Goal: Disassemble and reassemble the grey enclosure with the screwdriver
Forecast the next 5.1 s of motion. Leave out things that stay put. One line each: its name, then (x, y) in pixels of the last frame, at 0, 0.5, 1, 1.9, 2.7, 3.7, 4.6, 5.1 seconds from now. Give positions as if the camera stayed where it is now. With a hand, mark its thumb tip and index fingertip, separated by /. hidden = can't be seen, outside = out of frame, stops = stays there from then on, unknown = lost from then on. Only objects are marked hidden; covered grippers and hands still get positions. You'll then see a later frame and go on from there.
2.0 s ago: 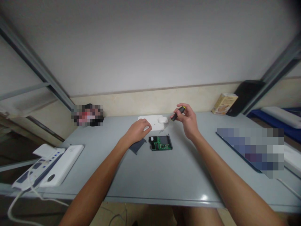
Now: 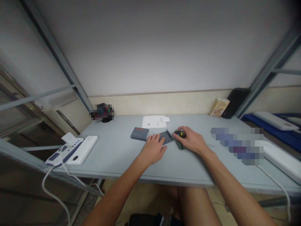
black and yellow screwdriver: (182, 134) (182, 136) (178, 140) (177, 142) (183, 137) (178, 146) (178, 146) (173, 146)
green circuit board: (179, 142) (173, 143) (167, 141) (164, 145) (168, 145) (166, 143) (165, 140) (161, 140)
grey enclosure base tray: (165, 138) (155, 148) (152, 149) (147, 151) (146, 150) (150, 141) (151, 140) (157, 141)
grey enclosure cover with red lettering: (140, 134) (140, 134) (140, 134) (167, 128) (175, 130) (174, 128) stops
left hand: (167, 146)/(165, 139) (160, 152)/(156, 150) unknown
right hand: (174, 134)/(178, 132) (173, 137)/(180, 138) (170, 138)/(176, 143) (169, 139)/(174, 144) (176, 133)/(177, 130) (168, 147)/(166, 140) (169, 146)/(167, 137) (164, 146)/(164, 139)

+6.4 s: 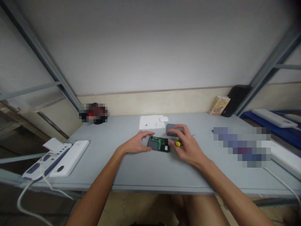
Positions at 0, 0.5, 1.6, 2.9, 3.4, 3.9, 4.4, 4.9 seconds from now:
black and yellow screwdriver: (180, 143) (172, 121) (172, 121) (174, 122) (183, 121) (178, 124) (177, 124) (172, 123)
left hand: (150, 150)/(155, 134) (152, 144)/(154, 133) (154, 125)/(155, 125) (155, 126)/(156, 126) (161, 136)/(162, 124) (165, 153)/(167, 138) stops
right hand: (170, 141)/(168, 133) (168, 115)/(170, 119) (173, 115)/(171, 121) (173, 115)/(172, 119) (182, 112)/(182, 117) (172, 120)/(174, 124) (170, 121)/(172, 125) (167, 123)/(166, 125)

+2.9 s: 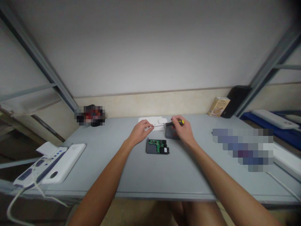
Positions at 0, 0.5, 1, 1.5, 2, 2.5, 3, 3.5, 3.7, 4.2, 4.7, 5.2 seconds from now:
black and yellow screwdriver: (173, 124) (182, 123) (177, 126) (176, 127) (171, 125) (162, 124) (169, 124) stops
left hand: (153, 128)/(155, 128) (160, 138)/(161, 126) (164, 156)/(166, 140) (163, 155)/(165, 142) (163, 154)/(164, 142) (162, 153)/(165, 139) (162, 153)/(163, 142) (165, 154)/(166, 142) stops
right hand: (172, 117)/(171, 121) (181, 114)/(181, 119) (170, 122)/(172, 126) (169, 123)/(171, 127) (165, 126)/(164, 128) (160, 117)/(155, 115) (169, 115)/(166, 118) (172, 112)/(167, 119) (171, 116)/(168, 120) (171, 115)/(168, 120) (172, 114)/(169, 119) (173, 113)/(169, 117)

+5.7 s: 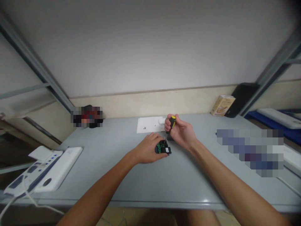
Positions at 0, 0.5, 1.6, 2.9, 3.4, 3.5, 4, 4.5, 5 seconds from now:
right hand: (176, 114)/(170, 117) (176, 114)/(170, 119) (175, 117)/(174, 119) (175, 114)/(171, 117) (174, 117)/(171, 119) (173, 119)/(173, 122) (173, 119)/(173, 122) (173, 117)/(172, 123) (174, 117)/(173, 123)

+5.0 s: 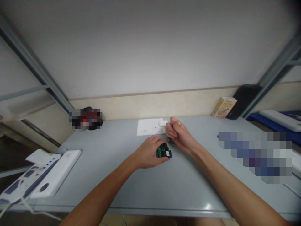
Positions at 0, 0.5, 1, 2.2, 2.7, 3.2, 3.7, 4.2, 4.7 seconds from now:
black and yellow screwdriver: (174, 132) (174, 127) (173, 126) (174, 130) (173, 127) (170, 123) stops
left hand: (168, 161)/(167, 148) (168, 160)/(167, 147) (169, 161)/(167, 147) (168, 156)/(167, 141) (146, 142)/(151, 145) (144, 135)/(148, 139) (149, 132)/(149, 128) (149, 132)/(150, 132) (148, 132)/(149, 133)
right hand: (175, 120)/(173, 126) (176, 116)/(172, 121) (178, 115)/(172, 120) (175, 121)/(174, 123) (170, 121)/(170, 125) (167, 122)/(168, 121) (168, 120)/(168, 122) stops

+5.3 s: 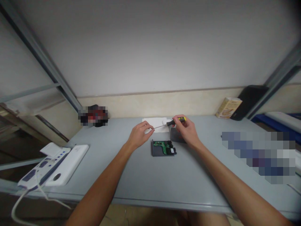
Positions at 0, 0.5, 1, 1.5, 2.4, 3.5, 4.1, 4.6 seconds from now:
black and yellow screwdriver: (174, 122) (174, 122) (174, 126) (173, 128) (162, 126) (162, 126) (163, 127) (165, 126)
left hand: (153, 130)/(154, 130) (154, 131)/(155, 130) (154, 134)/(156, 140) (153, 140)/(157, 142) stops
right hand: (174, 118)/(173, 120) (175, 119)/(174, 120) (173, 122)/(173, 125) (171, 125)/(171, 127) (156, 125)/(159, 122) (166, 115)/(162, 119) (164, 119)/(165, 122) (167, 117)/(168, 120)

